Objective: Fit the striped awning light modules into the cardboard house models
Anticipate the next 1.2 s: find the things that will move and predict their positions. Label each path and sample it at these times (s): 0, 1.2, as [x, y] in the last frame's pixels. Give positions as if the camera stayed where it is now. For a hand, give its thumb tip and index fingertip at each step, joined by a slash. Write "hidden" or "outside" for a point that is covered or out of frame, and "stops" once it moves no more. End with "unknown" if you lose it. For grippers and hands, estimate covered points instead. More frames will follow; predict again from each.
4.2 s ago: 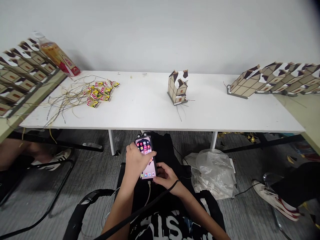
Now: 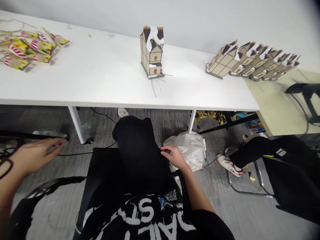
black cable: [10, 155] [56, 177]
left hand: [66, 146]/[64, 141] [144, 155]/[149, 154]
right hand: [161, 152]/[160, 150] [157, 165]/[155, 160]

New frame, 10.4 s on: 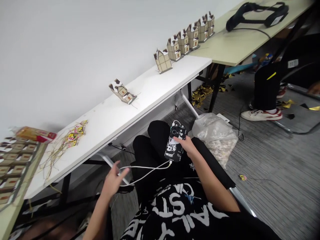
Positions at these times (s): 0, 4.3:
left hand: [128, 167]/[123, 163] [131, 135]/[138, 129]
right hand: [173, 138]/[174, 136] [159, 119]/[156, 123]

